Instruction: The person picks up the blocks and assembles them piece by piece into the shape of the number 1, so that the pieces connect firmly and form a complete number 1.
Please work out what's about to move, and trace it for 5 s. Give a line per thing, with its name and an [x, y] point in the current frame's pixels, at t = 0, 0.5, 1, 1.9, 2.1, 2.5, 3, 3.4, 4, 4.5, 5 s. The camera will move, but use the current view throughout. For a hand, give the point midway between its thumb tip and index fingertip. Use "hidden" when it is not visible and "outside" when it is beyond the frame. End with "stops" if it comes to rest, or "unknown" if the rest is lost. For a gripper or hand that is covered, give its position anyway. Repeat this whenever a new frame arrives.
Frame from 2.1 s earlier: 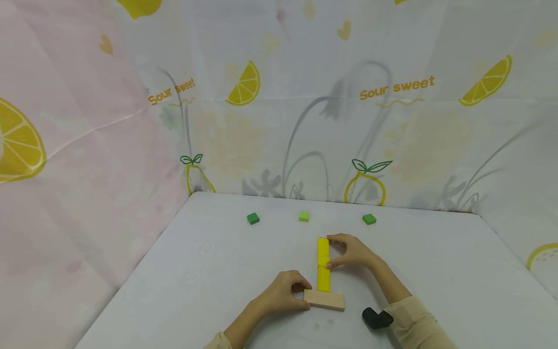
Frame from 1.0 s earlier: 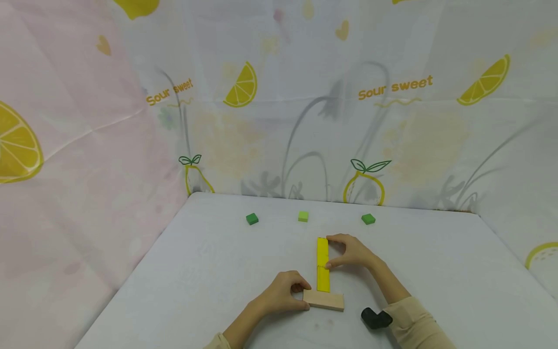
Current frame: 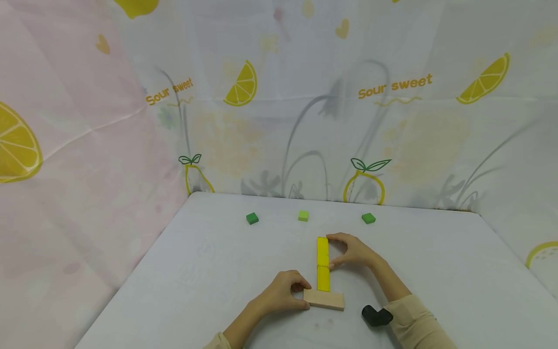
green square block: [368, 218] [368, 218] [368, 218] [368, 218] [368, 218] [368, 218] [368, 218] [368, 218] [367, 218] [356, 217] [342, 215]
right hand: [323, 252] [324, 252] [324, 251] [328, 248] [327, 247] [331, 241] [360, 222] [368, 221] [367, 221] [355, 220] [340, 218]

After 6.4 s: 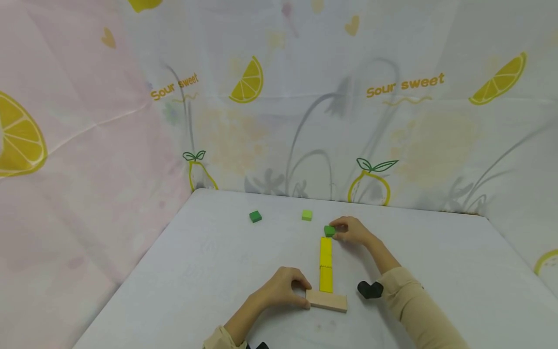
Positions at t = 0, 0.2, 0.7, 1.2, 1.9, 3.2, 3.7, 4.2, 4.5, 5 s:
left hand: [306, 300] [307, 300] [306, 299] [307, 299] [307, 300] [290, 233] [289, 217] [291, 217] [294, 215] [300, 215]

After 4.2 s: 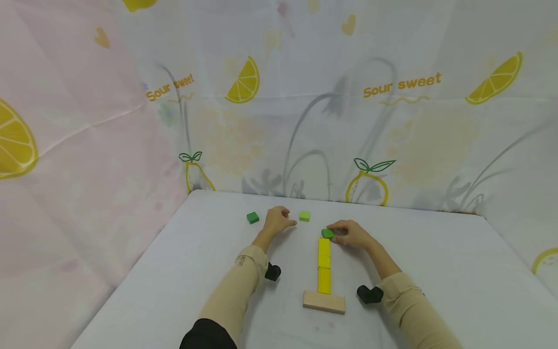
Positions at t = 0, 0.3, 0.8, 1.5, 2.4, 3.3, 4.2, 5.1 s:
light green square block: [304, 216] [304, 216] [304, 216] [306, 215] [308, 221] [310, 228] [314, 231] [318, 233]
left hand: [289, 218] [291, 216] [298, 215] [300, 216] [302, 222] [304, 230] [308, 233] [312, 235]

